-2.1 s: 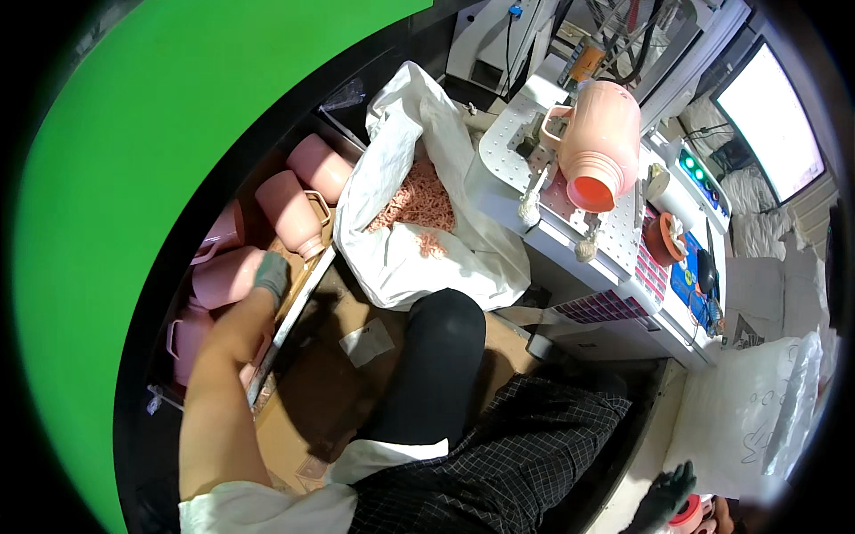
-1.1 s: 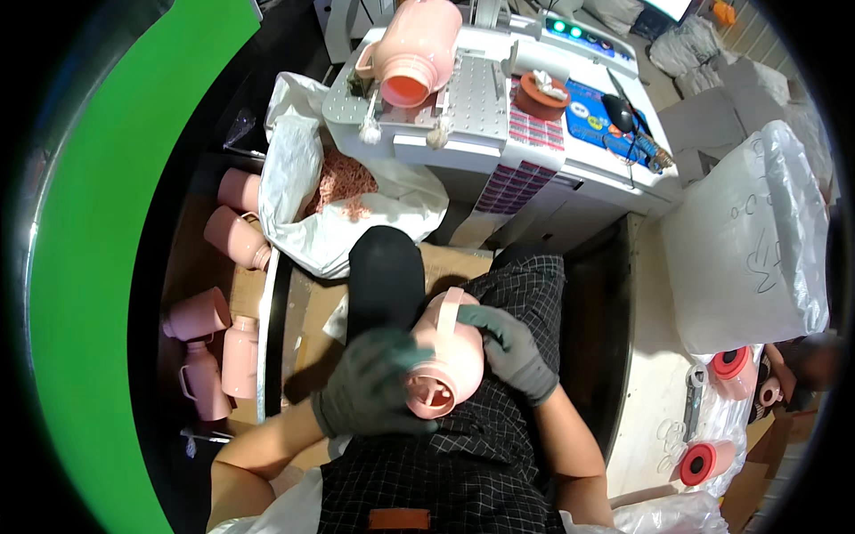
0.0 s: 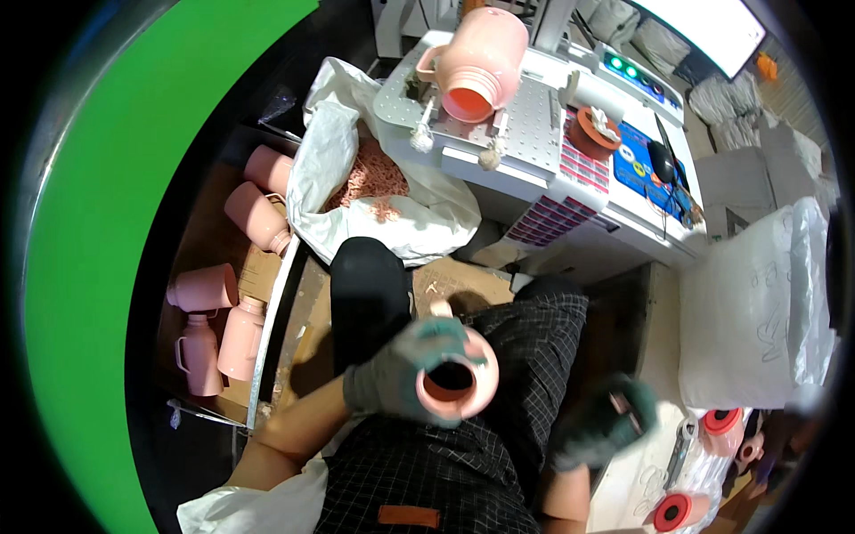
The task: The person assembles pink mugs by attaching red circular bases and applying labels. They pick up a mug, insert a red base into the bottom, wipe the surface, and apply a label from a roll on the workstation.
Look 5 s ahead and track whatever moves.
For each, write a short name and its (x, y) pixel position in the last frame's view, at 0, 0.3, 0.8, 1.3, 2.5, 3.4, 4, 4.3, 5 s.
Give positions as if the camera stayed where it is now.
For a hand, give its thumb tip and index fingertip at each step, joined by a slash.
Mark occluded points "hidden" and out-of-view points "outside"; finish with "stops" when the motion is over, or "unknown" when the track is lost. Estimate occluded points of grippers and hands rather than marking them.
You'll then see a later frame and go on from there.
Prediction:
pink mug with handle: (457, 366) (433, 390) (493, 377) (509, 380) (498, 355) (524, 394) (595, 355) (583, 358) (582, 362)
thin translucent sealing ring: hidden hidden (682, 428) (667, 424) (497, 356) hidden hidden hidden hidden
left hand: (460, 411)/(477, 357) (441, 436)/(468, 392) (473, 394)/(514, 345) (493, 399)/(525, 343) (484, 389)/(488, 367) (525, 393)/(532, 363) (523, 226)/(508, 208) (534, 221)/(524, 187) (543, 205)/(547, 188)
right hand: (598, 393)/(614, 371) (467, 274)/(500, 237) (678, 437)/(691, 429) (658, 436)/(667, 432) (481, 414)/(498, 389) (510, 428)/(543, 415) (577, 431)/(633, 404) (546, 428)/(619, 408) (541, 428)/(614, 411)

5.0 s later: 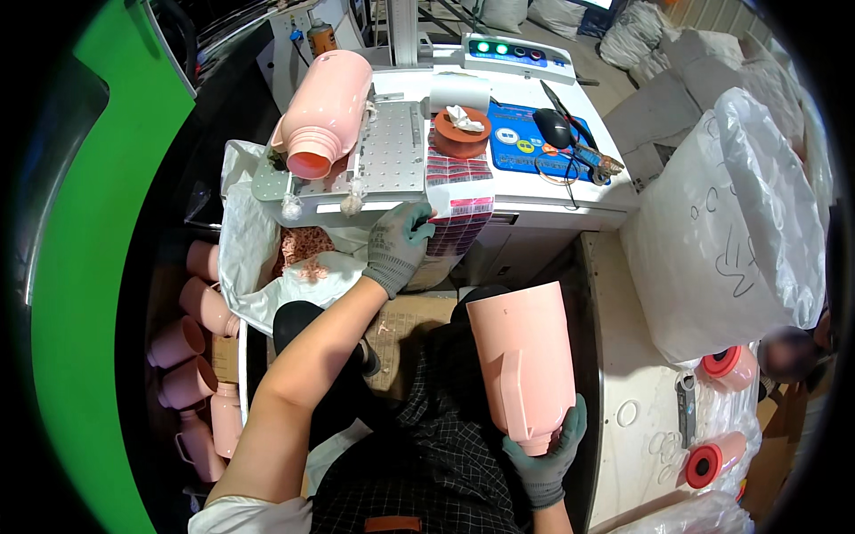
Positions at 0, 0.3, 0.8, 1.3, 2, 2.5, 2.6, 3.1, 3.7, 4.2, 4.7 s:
pink mug with handle: (524, 364) (525, 365) (523, 370) (515, 373) (527, 371) (525, 371) (523, 372) (514, 373) (493, 372) (566, 308) (340, 113)
pink mug with handle: (325, 112) (325, 112) (325, 112) (325, 112) (325, 112) (325, 112) (325, 112) (325, 112) (325, 112) (325, 107) (298, 393)
small barcode label: hidden (435, 218) (479, 317) (471, 338) (504, 341) (507, 341) (506, 342) (491, 337) (546, 289) (595, 240) hidden
left hand: (431, 225)/(429, 208) (433, 231)/(430, 219) (465, 313)/(463, 311) (458, 335)/(462, 341) (496, 340)/(496, 339) (488, 314)/(488, 292) (498, 314)/(497, 293) (500, 270)/(486, 272) (451, 305)/(438, 279) (326, 196)/(327, 163) (306, 396)/(264, 352)
right hand: (504, 439)/(573, 405) (504, 440)/(575, 406) (496, 444)/(563, 417) (493, 443)/(553, 422) (498, 443)/(572, 412) (498, 443)/(566, 415) (495, 443)/(562, 416) (486, 441)/(547, 417) (482, 442)/(530, 419) (595, 388)/(610, 355) (375, 204)/(363, 120)

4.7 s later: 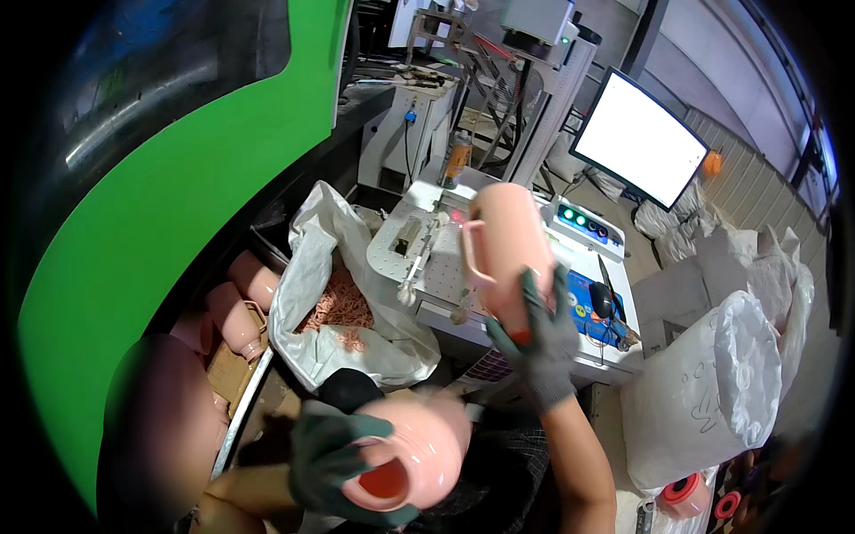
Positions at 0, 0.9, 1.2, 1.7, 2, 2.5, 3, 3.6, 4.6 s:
pink mug with handle: (510, 254) (450, 225) stops
pink mug with handle: (407, 451) (377, 479) (379, 464) (392, 473) (383, 449) (424, 459) (424, 476) (434, 501) hidden
red circular base: hidden hidden hidden hidden hidden (568, 480) (523, 490) outside hidden
left hand: (423, 455)/(413, 412) (367, 456)/(381, 409) (392, 438)/(404, 402) (408, 448)/(425, 413) (385, 409)/(399, 382) (360, 419)/(371, 422) (362, 442)/(368, 439) (386, 438)/(389, 442) (253, 341)/(243, 335)
right hand: (496, 327)/(528, 270) (450, 419)/(480, 394) outside unknown

